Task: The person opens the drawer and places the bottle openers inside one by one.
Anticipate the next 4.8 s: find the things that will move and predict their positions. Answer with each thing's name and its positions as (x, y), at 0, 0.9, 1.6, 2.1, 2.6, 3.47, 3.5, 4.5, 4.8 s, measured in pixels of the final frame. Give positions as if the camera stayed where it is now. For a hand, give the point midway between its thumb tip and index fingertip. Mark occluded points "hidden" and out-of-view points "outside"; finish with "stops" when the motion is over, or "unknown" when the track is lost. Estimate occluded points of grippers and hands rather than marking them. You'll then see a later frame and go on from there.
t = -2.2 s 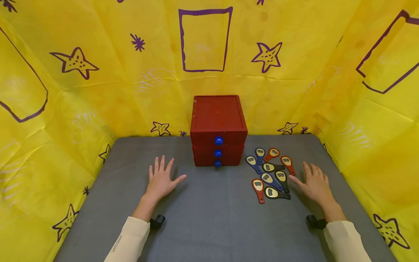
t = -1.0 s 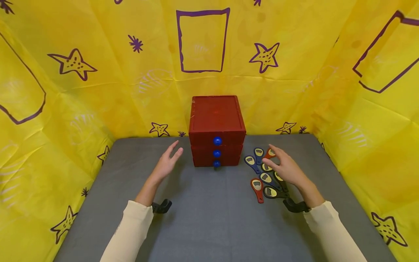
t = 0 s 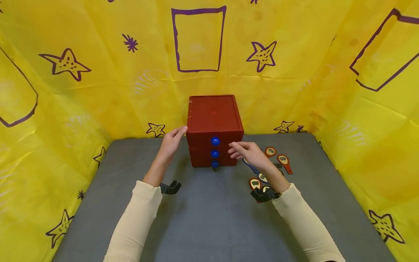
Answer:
red top drawer with blue knob: (215, 138) (215, 139) (215, 144) (216, 152) (217, 160) stops
right hand: (228, 146) (212, 145) (212, 153) (213, 171) (214, 185) (214, 188) (214, 188) (281, 156) (289, 162)

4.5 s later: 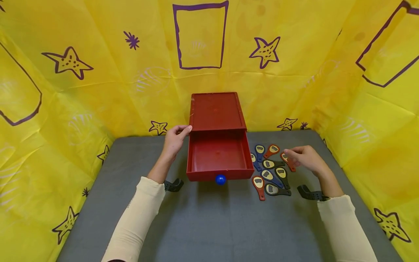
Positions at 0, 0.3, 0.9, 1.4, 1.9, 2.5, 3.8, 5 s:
red bottle opener: (288, 160) (288, 160) (288, 159) (288, 159) (288, 145) (268, 119) (207, 157) (209, 163)
right hand: (284, 154) (292, 160) (293, 169) (292, 169) (292, 154) (273, 131) (213, 163) (262, 128)

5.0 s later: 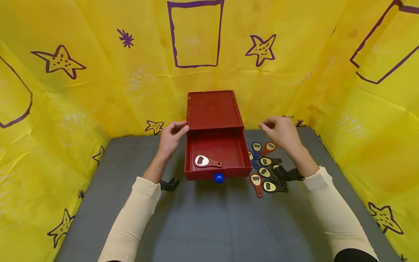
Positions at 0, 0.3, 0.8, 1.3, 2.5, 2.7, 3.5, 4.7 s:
black bottle opener: (270, 162) (270, 162) (270, 162) (269, 161) (276, 139) (276, 131) (254, 115) (211, 149)
right hand: (259, 126) (271, 141) (276, 160) (275, 162) (284, 146) (285, 138) (264, 124) (218, 155)

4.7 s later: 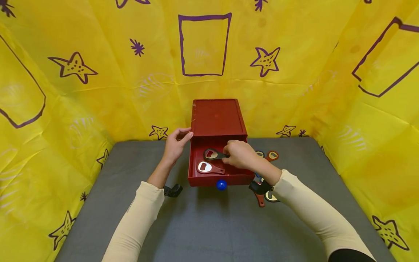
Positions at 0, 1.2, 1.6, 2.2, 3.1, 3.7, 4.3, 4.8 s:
red bottle opener: (272, 156) (272, 156) (272, 156) (270, 155) (272, 155) (273, 126) (258, 112) (243, 113)
right hand: (222, 160) (257, 133) (270, 149) (268, 161) (275, 162) (276, 135) (263, 121) (250, 124)

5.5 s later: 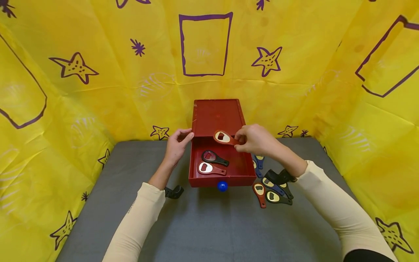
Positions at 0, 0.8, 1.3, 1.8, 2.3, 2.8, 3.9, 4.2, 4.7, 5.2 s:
red bottle opener: (225, 138) (222, 149) (224, 150) (225, 151) (225, 152) (228, 149) stops
right hand: (234, 147) (230, 157) (232, 157) (230, 157) (229, 156) (231, 157) (226, 196) (222, 192) (219, 192) (219, 178)

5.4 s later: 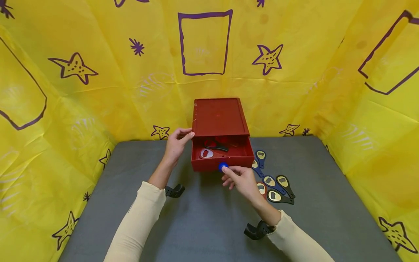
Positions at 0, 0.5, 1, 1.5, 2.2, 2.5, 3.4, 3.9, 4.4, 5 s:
red top drawer with blue knob: (222, 156) (221, 146) (221, 142) stops
red middle drawer with blue knob: hidden hidden (217, 154) (217, 154) (217, 154) (217, 154) (220, 154) (220, 161) (220, 170) (221, 175)
right hand: (220, 172) (217, 155) (217, 148) (216, 147) (218, 151) (221, 156) (216, 161) (217, 172) (217, 190) (218, 199)

